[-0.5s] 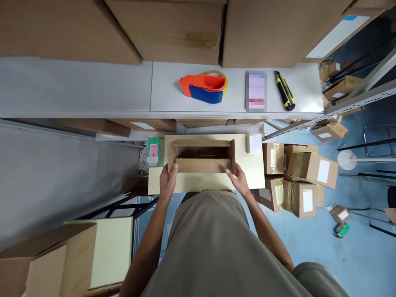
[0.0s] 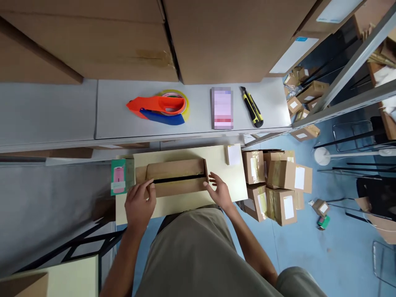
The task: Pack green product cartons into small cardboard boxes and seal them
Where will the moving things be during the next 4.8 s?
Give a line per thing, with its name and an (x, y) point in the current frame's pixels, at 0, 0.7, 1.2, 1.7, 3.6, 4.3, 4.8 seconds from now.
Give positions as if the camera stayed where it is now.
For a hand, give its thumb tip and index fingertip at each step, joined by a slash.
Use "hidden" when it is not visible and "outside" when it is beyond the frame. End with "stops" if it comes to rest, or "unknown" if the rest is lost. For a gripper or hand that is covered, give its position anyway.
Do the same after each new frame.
small cardboard box: (175, 177) (176, 172) (176, 186) (86, 285) outside outside outside
left hand: (153, 185)/(153, 180) (166, 187)/(165, 184) (164, 199)/(153, 193) outside outside outside outside
right hand: (204, 182)/(207, 172) (203, 174)/(203, 167) (204, 181)/(202, 178) (113, 259)/(125, 246) unknown

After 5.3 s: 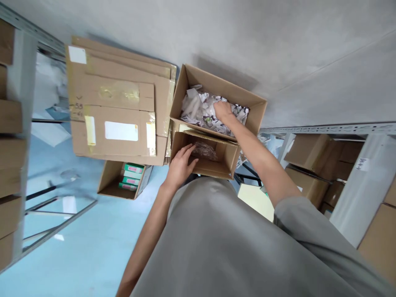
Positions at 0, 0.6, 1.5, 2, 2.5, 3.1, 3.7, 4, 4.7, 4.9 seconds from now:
small cardboard box: (204, 154) (206, 153) (206, 155) (206, 154) (237, 198) (263, 254) (264, 250) (268, 256) (271, 266) (274, 268)
green product carton: (275, 198) (275, 198) (275, 198) (275, 198) (275, 198) (275, 198) (278, 202) (275, 198) (284, 261) (272, 269)
clear plastic air cushion: (211, 106) (210, 107) (203, 169) (207, 172) (257, 235) outside outside outside outside hidden
left hand: (196, 159)/(197, 146) (198, 159)/(199, 147) (191, 166)/(177, 137) (179, 158)/(180, 149) (222, 186)/(225, 180) (264, 240)/(267, 236) (274, 210)/(278, 205) (269, 206)/(273, 200) (281, 261)/(294, 257) (271, 258)/(282, 261)
right hand: (212, 109)/(214, 106) (226, 108)/(224, 106) (227, 163)/(227, 158) (233, 172)/(232, 171) (245, 222)/(241, 221) (254, 274)/(249, 270) (258, 277)/(256, 272) (262, 286)/(260, 279) (268, 280)/(277, 278) (266, 283)/(281, 282)

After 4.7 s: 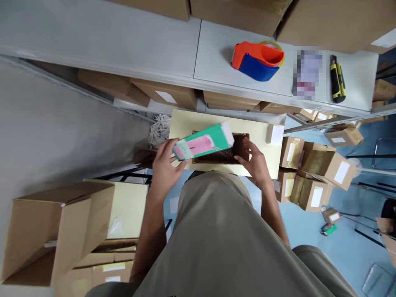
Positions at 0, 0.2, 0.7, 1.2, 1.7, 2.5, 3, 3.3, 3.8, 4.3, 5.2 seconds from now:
small cardboard box: (223, 150) (222, 148) (222, 149) (221, 149) (140, 202) (83, 258) (92, 245) (110, 229) (104, 235) (80, 255) (83, 258)
green product carton: (203, 142) (225, 149) (221, 149) (221, 148) (149, 198) (95, 245) (103, 234) (107, 229) (114, 219) (113, 222) (110, 227)
white paper strip: hidden hidden hidden hidden hidden hidden (78, 264) (78, 264) outside (68, 269) (88, 252)
left hand: (188, 159)/(181, 140) (203, 158)/(210, 140) (205, 159)/(198, 138) (193, 155)/(193, 156) (122, 228)/(125, 228) (86, 287)/(86, 287) (93, 281)/(100, 277) (81, 260)/(94, 254) outside/(68, 296) (65, 276)/(76, 266) (104, 259)/(62, 265)
right hand: (237, 155)/(243, 136) (241, 158)/(239, 136) (244, 155)/(247, 143) (248, 157)/(248, 159) (168, 185)/(172, 186) (92, 227)/(98, 223) (88, 216)/(108, 208) (91, 210)/(109, 203) (90, 210)/(102, 206) (85, 223)/(96, 220) (93, 211)/(82, 207)

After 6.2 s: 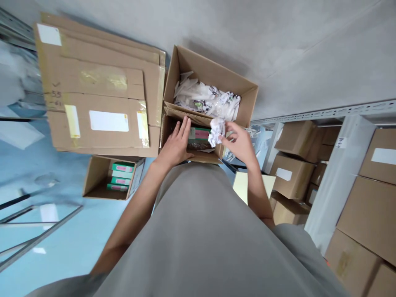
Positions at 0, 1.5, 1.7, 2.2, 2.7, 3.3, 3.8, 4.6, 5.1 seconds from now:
small cardboard box: (194, 138) (241, 189) (248, 208) (255, 221) (254, 217) (251, 214) (250, 210) (249, 211) (262, 230)
green product carton: (199, 134) (246, 193) (255, 214) (262, 230) (263, 227) hidden hidden hidden hidden
crumpled white paper wad: (217, 132) (255, 199) (262, 221) (266, 236) hidden hidden hidden hidden hidden
left hand: (198, 155)/(189, 118) (237, 191)/(247, 178) (250, 210)/(261, 199) (261, 222)/(274, 219) (260, 225)/(266, 214) (256, 217)/(262, 209) (262, 204)/(263, 204) (261, 203)/(261, 203) (286, 234)/(286, 234)
right hand: (220, 136)/(219, 123) (248, 220)/(245, 218) (252, 238)/(250, 235) (265, 247)/(267, 247) (265, 237)/(264, 237) (252, 235)/(255, 232) (253, 236)/(253, 231) (254, 239)/(253, 233) (282, 256)/(283, 253)

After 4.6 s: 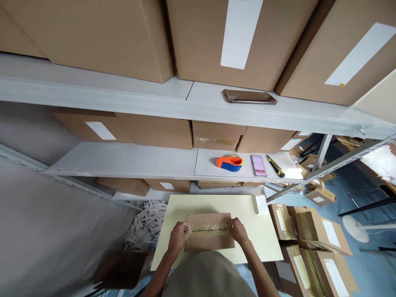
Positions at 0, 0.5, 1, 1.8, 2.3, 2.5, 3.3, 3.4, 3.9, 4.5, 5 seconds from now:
orange and blue tape dispenser: (230, 163) (230, 163) (221, 186) (201, 238) (201, 250) (202, 246) (210, 229) (209, 227) (210, 227) (260, 223) (250, 223)
left hand: (187, 231)/(189, 229) (201, 211)/(203, 209) (210, 219)/(211, 212) (191, 246)/(189, 233) (189, 237)/(191, 238) (191, 234)/(193, 235) (185, 227)/(185, 230) (186, 226)/(186, 230) (192, 228)/(188, 228) stops
right hand: (233, 227)/(228, 227) (234, 201)/(232, 197) unknown

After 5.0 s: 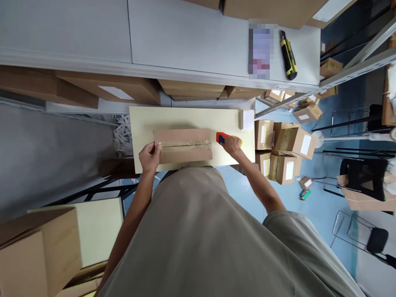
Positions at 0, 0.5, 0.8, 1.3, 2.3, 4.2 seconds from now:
small cardboard box: (183, 145) (186, 141) (193, 137) (192, 138) (192, 138) (191, 133)
orange and blue tape dispenser: (228, 140) (220, 138) (226, 147) (225, 162) (231, 197) (229, 160)
left hand: (161, 144)/(158, 145) (167, 145)/(162, 140) (178, 154)/(170, 153) (181, 160)/(174, 159) (220, 200)/(221, 199) (208, 144)/(200, 141)
right hand: (217, 143)/(224, 143) (216, 140)/(215, 145) (222, 149)/(221, 147) (222, 168)/(223, 162) (232, 204)/(233, 193) (226, 166)/(229, 162)

